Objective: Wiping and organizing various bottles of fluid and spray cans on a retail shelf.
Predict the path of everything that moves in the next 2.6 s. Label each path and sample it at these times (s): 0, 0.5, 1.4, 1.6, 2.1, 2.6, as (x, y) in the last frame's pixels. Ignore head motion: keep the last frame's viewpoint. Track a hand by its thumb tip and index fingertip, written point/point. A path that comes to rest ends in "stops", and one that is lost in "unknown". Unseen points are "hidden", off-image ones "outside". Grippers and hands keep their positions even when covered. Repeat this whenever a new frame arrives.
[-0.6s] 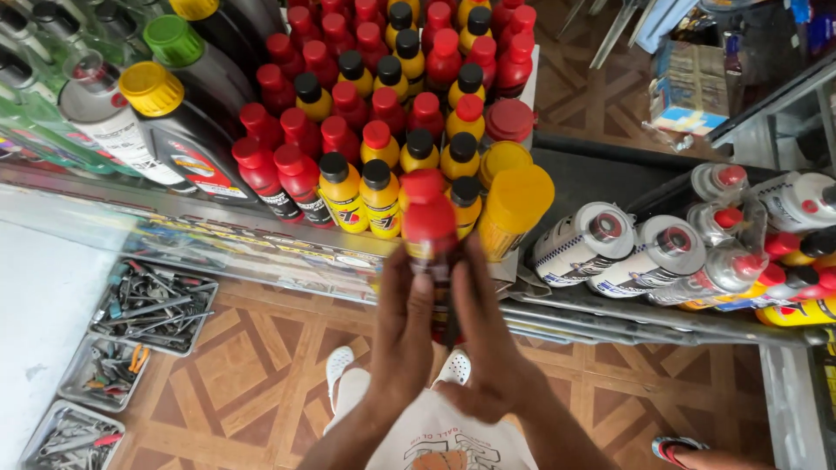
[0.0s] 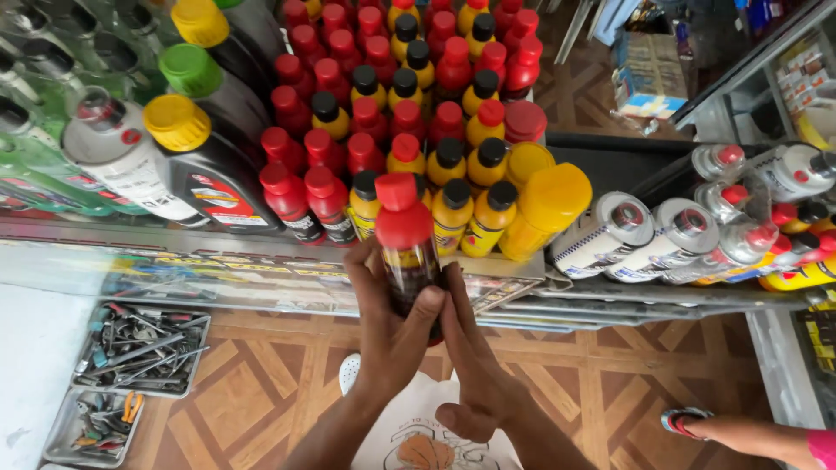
red plastic bottle with red cap and dark label: (409, 255) (350, 262) (432, 313) (437, 312) (443, 319) (466, 234)
dark wiping rag: hidden (408, 314) (436, 332) (442, 336) (496, 274) (552, 209)
left hand: (439, 290)/(403, 242) (402, 277)/(342, 241) (452, 344)/(413, 283) (451, 361)/(418, 297) (457, 353)/(435, 280) (459, 288)/(442, 222)
right hand: (444, 404)/(449, 287) (398, 387)/(414, 273) (428, 355)/(453, 266) (422, 366)/(461, 264) (468, 288)/(470, 242) (505, 234)/(483, 163)

